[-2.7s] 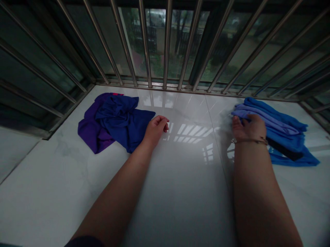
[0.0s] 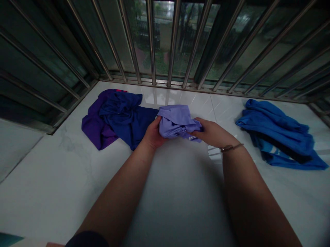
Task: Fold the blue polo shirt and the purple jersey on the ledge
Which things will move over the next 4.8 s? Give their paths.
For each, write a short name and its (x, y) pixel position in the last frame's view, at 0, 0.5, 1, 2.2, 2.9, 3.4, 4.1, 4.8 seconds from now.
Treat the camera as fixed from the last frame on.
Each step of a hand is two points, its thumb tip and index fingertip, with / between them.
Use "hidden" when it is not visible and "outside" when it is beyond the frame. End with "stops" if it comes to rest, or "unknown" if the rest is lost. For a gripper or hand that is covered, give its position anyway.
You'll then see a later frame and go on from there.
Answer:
lavender shirt: (178, 122) (185, 128) (193, 134) (182, 154) (182, 147) (192, 152) (205, 101) (143, 116)

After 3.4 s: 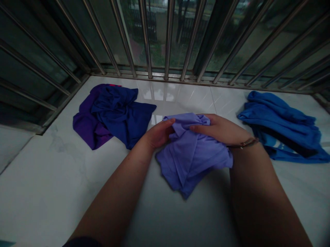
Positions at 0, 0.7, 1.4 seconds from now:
lavender shirt: (191, 150) (205, 93) (138, 113)
left hand: (177, 118)/(182, 122) (183, 128)/(185, 123) (165, 109)/(162, 103)
right hand: (189, 127)/(186, 126) (214, 99)/(215, 73) (272, 114)/(309, 107)

